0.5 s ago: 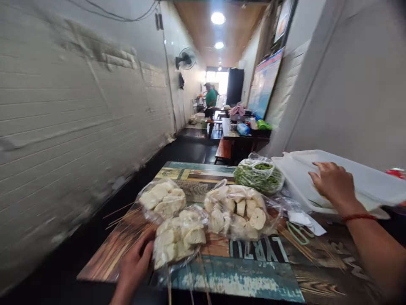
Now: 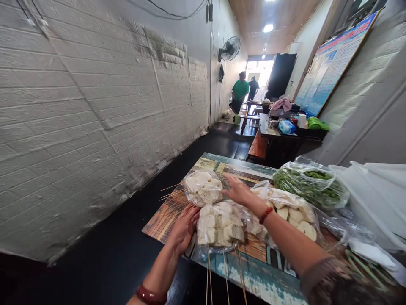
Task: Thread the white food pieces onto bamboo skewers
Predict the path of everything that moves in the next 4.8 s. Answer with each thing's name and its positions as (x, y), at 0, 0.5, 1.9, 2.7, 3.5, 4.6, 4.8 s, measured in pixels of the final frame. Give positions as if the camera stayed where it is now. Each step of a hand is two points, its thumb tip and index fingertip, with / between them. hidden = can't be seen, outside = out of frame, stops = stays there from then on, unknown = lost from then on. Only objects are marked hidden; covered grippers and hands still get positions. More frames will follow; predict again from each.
clear bag of skewered white slices: (221, 227) (224, 207) (211, 203) stops
small clear bag of skewered white slices: (203, 187) hidden (220, 166) stops
large clear bag of loose white slices: (285, 217) (285, 217) (285, 217) (290, 214) (292, 214) (297, 218) (297, 218)
left hand: (198, 208)/(197, 203) (210, 181)/(210, 182) (197, 212)/(186, 196) (259, 222)/(272, 222) (285, 230)/(291, 232) (289, 256)/(299, 239) (287, 275)/(291, 267)

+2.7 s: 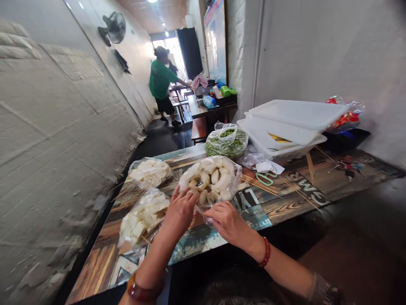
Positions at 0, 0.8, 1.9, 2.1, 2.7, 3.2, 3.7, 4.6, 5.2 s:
bamboo skewer: hidden hidden (254, 214) (245, 223) (240, 219) (241, 221) stops
left hand: (191, 203)/(202, 196) (207, 197)/(214, 195) (221, 212)/(222, 195) (223, 226)/(225, 218) (188, 200)/(187, 195) (198, 199)/(188, 183) (190, 195)/(187, 186) (189, 193)/(189, 186) (190, 199)/(193, 190)
right hand: (211, 219)/(202, 218) (254, 180)/(254, 182) (249, 199)/(246, 198) (235, 204)/(235, 209) (228, 200)/(224, 201) (229, 200)/(225, 201) (228, 200)/(225, 202) (227, 202)/(224, 205) (228, 205)/(224, 206)

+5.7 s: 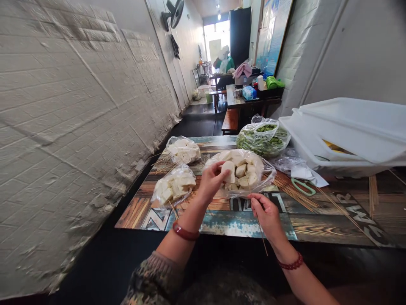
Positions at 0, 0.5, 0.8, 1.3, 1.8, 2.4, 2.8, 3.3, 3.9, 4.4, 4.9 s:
bamboo skewer: (259, 223) (259, 222) (257, 220) (261, 203) (265, 187) (267, 203) (268, 205) (270, 208) (268, 214) (245, 237) (234, 244)
white food slice: hidden hidden hidden hidden hidden hidden hidden hidden (226, 161) (210, 188) (202, 195)
left hand: (230, 171)/(229, 164) (207, 167)/(208, 155) (207, 161)/(206, 156) (229, 156)/(233, 149) (225, 160)/(224, 156) (221, 154)/(223, 156) (236, 168)/(238, 165) (232, 155)/(236, 150) (231, 157)/(232, 160) (209, 186)/(210, 180) (201, 191)/(204, 189)
right hand: (251, 198)/(246, 199) (250, 198)/(245, 198) (249, 199)/(245, 199) (252, 170)/(247, 162) (258, 175)/(252, 169) (258, 188)/(253, 182) (258, 187)/(254, 181) (259, 187)/(254, 182) (258, 192)/(252, 187) (237, 225)/(229, 211) (228, 234)/(219, 219)

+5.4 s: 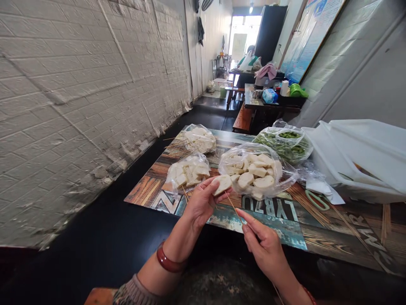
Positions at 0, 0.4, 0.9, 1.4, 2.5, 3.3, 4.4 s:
bamboo skewer: (251, 238) (252, 238) (253, 240) (251, 240) (259, 250) (274, 219) (273, 242)
white food slice: (221, 185) (224, 187) (228, 191) (231, 197) (242, 205) (262, 178) (251, 198)
left hand: (223, 181)/(223, 178) (226, 184)/(226, 180) (226, 185)/(227, 178) (235, 194)/(237, 192) (244, 205)/(244, 193) (240, 161)/(246, 157) (247, 170)/(247, 169)
right hand: (244, 226)/(234, 210) (244, 224)/(235, 210) (245, 225)/(236, 212) (245, 228)/(236, 222) (248, 223)/(240, 224) (267, 189)/(259, 190) (261, 215)/(250, 212)

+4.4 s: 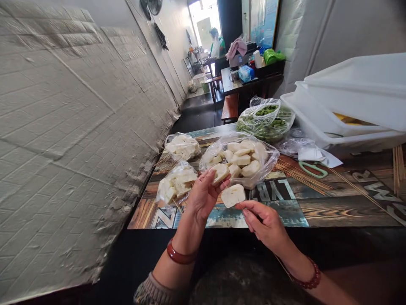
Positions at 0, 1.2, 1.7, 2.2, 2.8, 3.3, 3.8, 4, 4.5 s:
bamboo skewer: (260, 236) (258, 240) (253, 238) (255, 245) (250, 250) (252, 258) (270, 221) stops
white food slice: (233, 196) (231, 198) (229, 199) (235, 212) (231, 225) (233, 226) (259, 185) stops
white food slice: (219, 173) (218, 181) (216, 185) (213, 201) (213, 213) (224, 212) (254, 172) (252, 176) (251, 175)
left hand: (218, 170)/(219, 168) (217, 181)/(218, 173) (214, 186)/(217, 176) (215, 200)/(222, 188) (216, 213)/(225, 200) (219, 214)/(229, 203) (226, 166)/(230, 163) (215, 149)/(219, 144) (228, 158)/(234, 155)
right hand: (244, 210)/(236, 209) (239, 211)/(233, 213) (236, 213)/(230, 215) (242, 229)/(238, 229) (239, 236)/(237, 242) (234, 228)/(239, 244) (260, 191)/(257, 196) (258, 192)/(256, 198) (259, 192)/(252, 196)

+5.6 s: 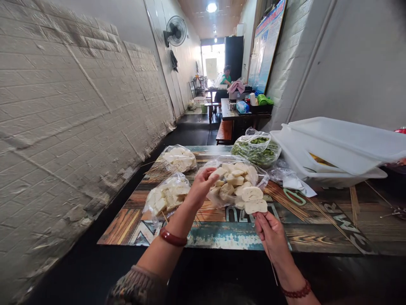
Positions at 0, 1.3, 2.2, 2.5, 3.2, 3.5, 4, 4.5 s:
left hand: (218, 174)/(218, 171) (234, 179)/(234, 174) (212, 170)/(214, 171) (209, 167)/(211, 169) (212, 166)/(213, 166) (217, 161)/(217, 167) (222, 175)/(223, 165) (210, 171)/(213, 164)

